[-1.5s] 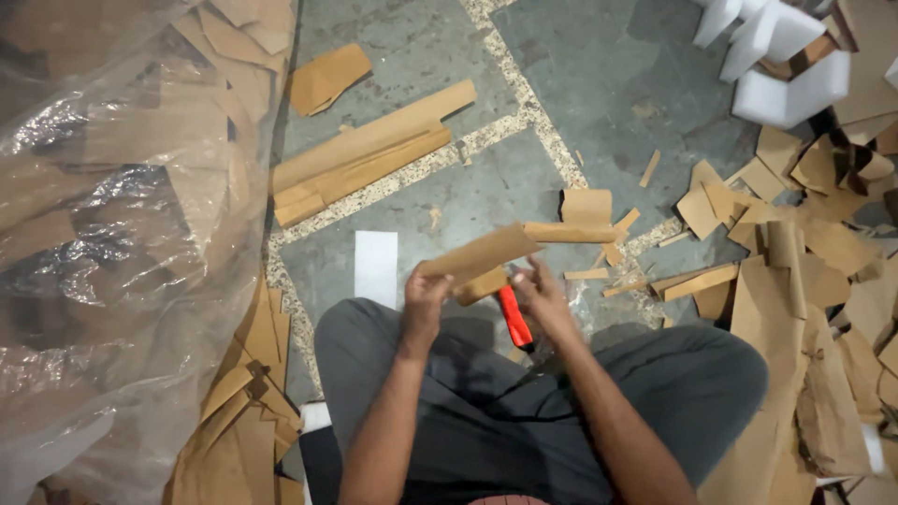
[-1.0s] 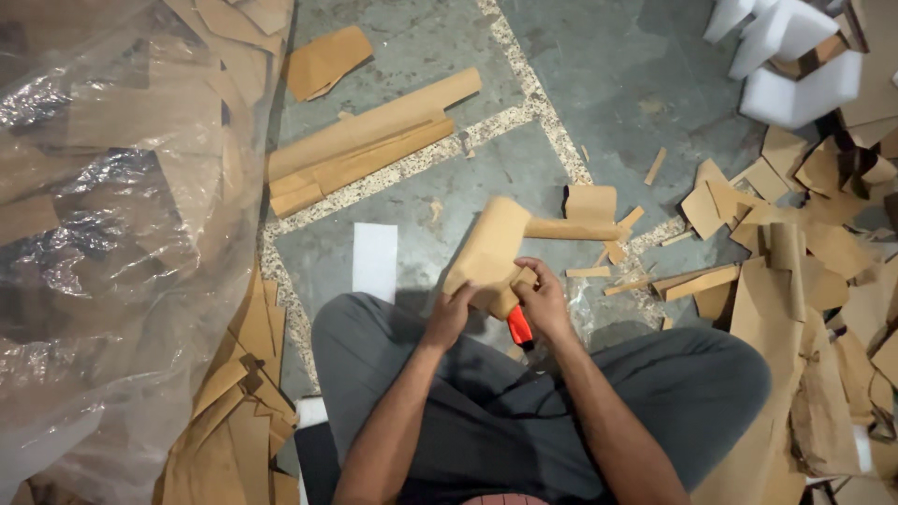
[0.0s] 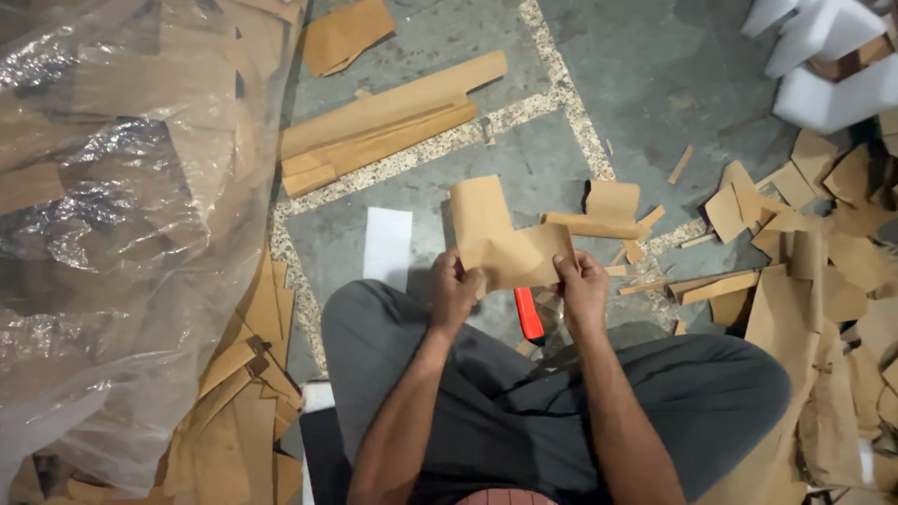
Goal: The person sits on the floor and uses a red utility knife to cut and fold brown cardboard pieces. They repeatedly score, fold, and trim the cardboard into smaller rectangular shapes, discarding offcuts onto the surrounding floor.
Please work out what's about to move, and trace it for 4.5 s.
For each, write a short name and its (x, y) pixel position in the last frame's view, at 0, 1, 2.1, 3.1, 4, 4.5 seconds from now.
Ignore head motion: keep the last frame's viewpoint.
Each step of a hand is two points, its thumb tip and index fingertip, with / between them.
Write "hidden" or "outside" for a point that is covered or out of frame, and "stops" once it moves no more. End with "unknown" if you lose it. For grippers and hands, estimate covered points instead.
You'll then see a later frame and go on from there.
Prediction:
L-shaped brown cardboard piece: (502, 245) (501, 246) (435, 249) (440, 245) (435, 240) (496, 242)
left hand: (481, 267)/(479, 262) (479, 275)/(481, 259) (489, 254)/(484, 228) (470, 245)/(468, 254) (463, 238)/(464, 246) (485, 270)/(496, 261)
right hand: (562, 257)/(559, 254) (578, 249)/(574, 248) (500, 264)/(494, 263) (493, 280)/(486, 281) (481, 284)/(478, 281) (555, 254)/(538, 250)

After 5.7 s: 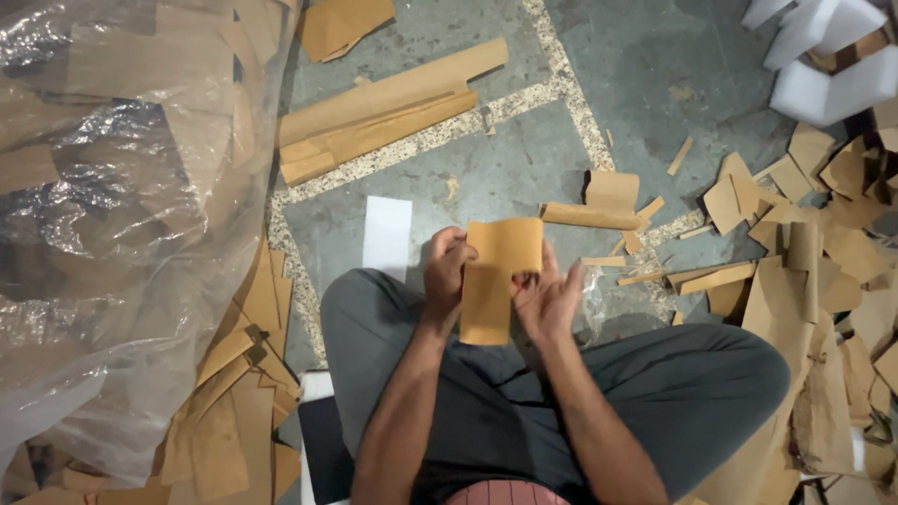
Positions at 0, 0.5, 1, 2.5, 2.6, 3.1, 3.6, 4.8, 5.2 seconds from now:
L-shaped brown cardboard piece: (495, 275) (501, 278) (513, 276) (515, 279) (513, 272) (502, 260) (513, 260) (473, 254) (471, 249)
left hand: (485, 261)/(474, 256) (477, 262)/(475, 257) (476, 260)/(481, 259) (485, 270)/(485, 258) (484, 265)/(486, 256) (465, 252)/(477, 243) (475, 274)/(484, 260) (443, 247)/(474, 237) (465, 256)/(479, 246)
right hand: (583, 268)/(539, 240) (551, 278)/(498, 275) (533, 265)/(517, 259) (562, 267)/(563, 255) (571, 249)/(581, 230) (521, 272)/(521, 264) (530, 271)/(530, 258) (484, 307)/(486, 256) (480, 305)/(485, 254)

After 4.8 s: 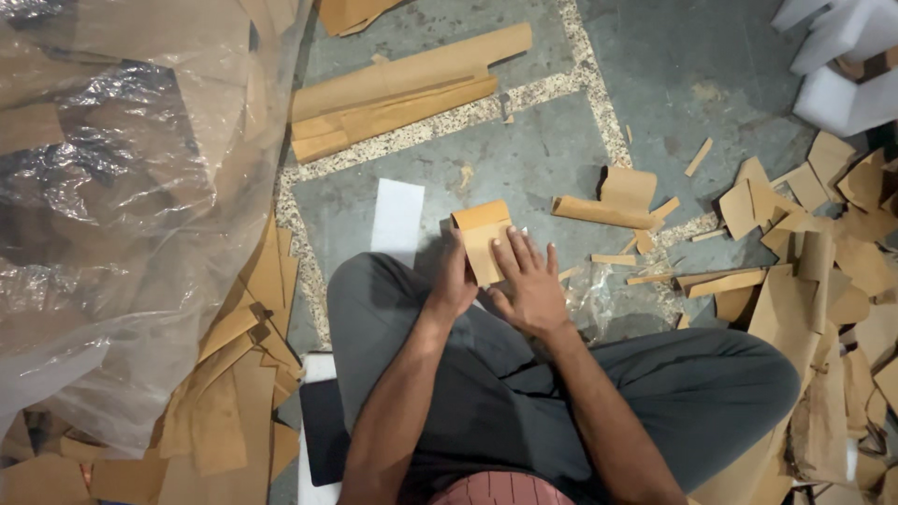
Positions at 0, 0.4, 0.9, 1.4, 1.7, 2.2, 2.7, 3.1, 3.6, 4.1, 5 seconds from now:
L-shaped brown cardboard piece: (483, 238) (481, 233) (480, 234) (505, 248) (514, 255) (509, 252) (504, 250) (513, 269) (502, 278) (498, 272) (499, 289)
left hand: (453, 230)/(484, 221) (474, 241)/(489, 231) (474, 241)/(485, 232) (495, 256)/(502, 252) (503, 262)/(514, 261) (495, 255)/(501, 253) (484, 247)/(490, 237) (497, 256)/(503, 243) (487, 254)/(500, 248) (480, 248)/(491, 246) (487, 257)/(500, 253)
right hand: (492, 293)/(496, 242) (488, 292)/(496, 240) (494, 287)/(495, 241) (545, 248)/(528, 241) (541, 247)/(536, 259) (534, 254)/(529, 273) (527, 258)/(524, 273) (534, 265)/(527, 252) (529, 284)/(518, 280) (533, 289)/(522, 273) (533, 313)/(520, 296)

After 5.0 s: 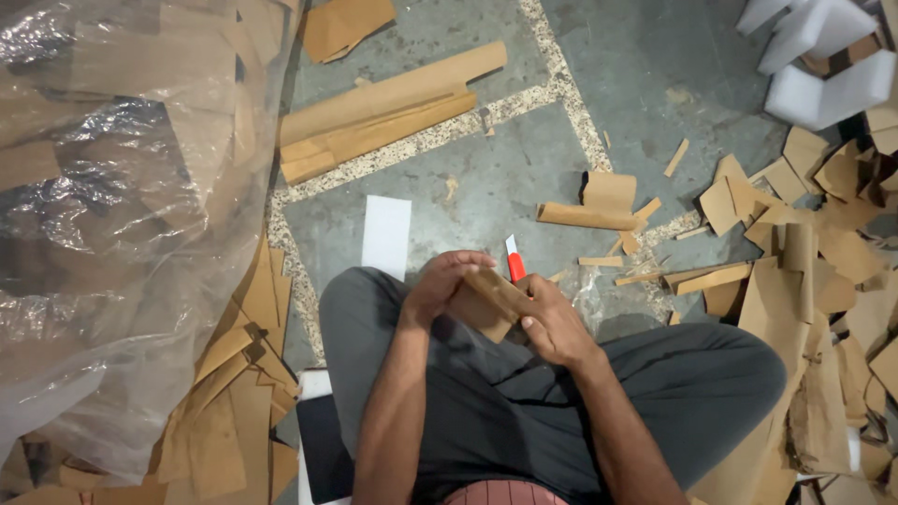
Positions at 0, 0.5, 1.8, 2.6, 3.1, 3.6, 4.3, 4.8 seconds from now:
L-shaped brown cardboard piece: (490, 300) (504, 303) (510, 278) (511, 287) (500, 280) (492, 272) (478, 256) (478, 272)
left hand: (477, 269)/(490, 265) (497, 286)/(513, 257) (491, 258)/(489, 268) (490, 262)/(489, 270) (478, 257)/(479, 257) (465, 249)/(469, 254) (452, 240)/(455, 246) (467, 252)/(466, 236)
right hand: (523, 321)/(509, 305) (515, 297)/(519, 294) (529, 282)/(520, 291) (544, 266)/(535, 278) (523, 272)/(520, 290) (516, 277)/(514, 297) (508, 279)/(528, 254) (488, 287)/(484, 266)

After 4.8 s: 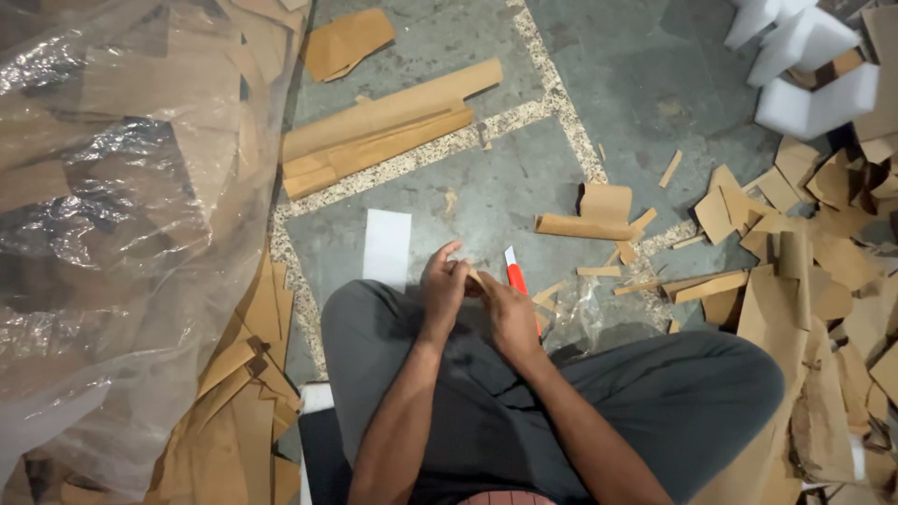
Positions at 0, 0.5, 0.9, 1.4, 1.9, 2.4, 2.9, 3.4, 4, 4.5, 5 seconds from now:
L-shaped brown cardboard piece: (477, 282) (488, 283) (484, 286) (498, 272) (499, 272) (485, 274) (513, 261) hidden hidden hidden hidden
curled L-shaped brown cardboard piece: (595, 216) (595, 216) (595, 216) (595, 216) (595, 216) (595, 216) (595, 216) (595, 216) (595, 216) (582, 238) (484, 253)
left hand: (465, 262)/(464, 247) (476, 263)/(472, 256) (480, 263)/(475, 255) (466, 260)/(479, 261) (470, 256)/(479, 254) (461, 257)/(464, 257) (451, 253)/(457, 251) (458, 260)/(462, 259) (467, 265)/(463, 262) (487, 280)/(489, 278) (472, 257)/(466, 266)
right hand: (488, 296)/(482, 276) (501, 287)/(498, 278) (502, 282)/(502, 280) (525, 272)/(518, 277) (524, 276)/(517, 280) (511, 288)/(509, 286) (552, 273)/(547, 276) (803, 209)/(778, 215) (647, 250)/(650, 232) (567, 255)/(563, 247) (473, 305)/(471, 279)

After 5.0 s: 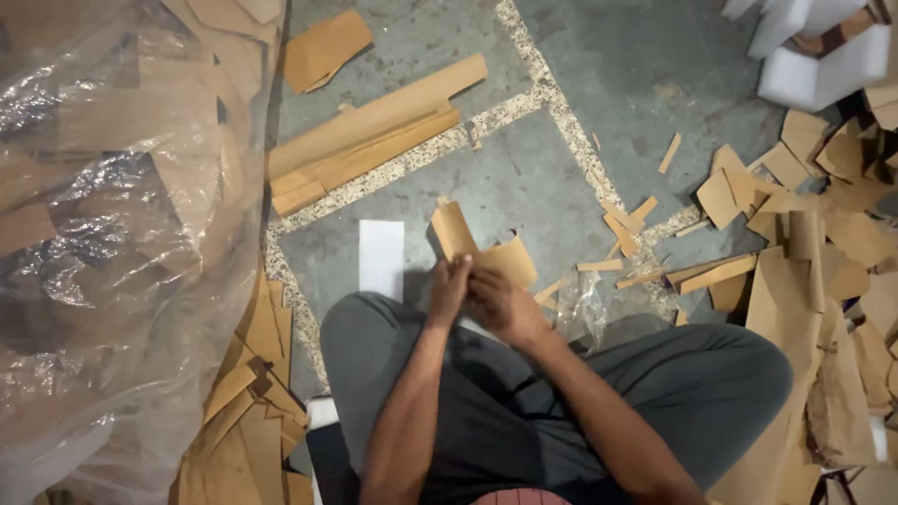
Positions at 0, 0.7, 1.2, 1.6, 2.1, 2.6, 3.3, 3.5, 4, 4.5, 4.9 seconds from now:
curled L-shaped brown cardboard piece: (480, 252) (469, 265) (473, 252) (466, 238) (469, 237) (467, 238) (467, 236) (467, 237) (468, 234) (472, 230) (475, 257)
red utility knife: (523, 306) (523, 306) (523, 306) (513, 286) (507, 268) (482, 268) (480, 267) (479, 267) (488, 289) (516, 289) (518, 290)
left hand: (468, 256)/(462, 264) (448, 244)/(446, 239) (469, 272)/(467, 268) (462, 273)/(459, 242) (470, 284)/(461, 227) (469, 288)/(461, 228) (469, 286)/(461, 227) (468, 285)/(461, 225) (467, 283)/(461, 224) (473, 245)/(462, 233) (463, 249)/(456, 228)
right hand: (470, 309)/(466, 282) (499, 277)/(503, 275) (487, 274)/(486, 269) (511, 287)/(521, 268) (515, 289)/(521, 267) (491, 305)/(490, 269) (490, 300)/(490, 268) (488, 302)/(488, 266) (507, 330)/(498, 287) (519, 329)/(535, 287) (518, 311)/(529, 284)

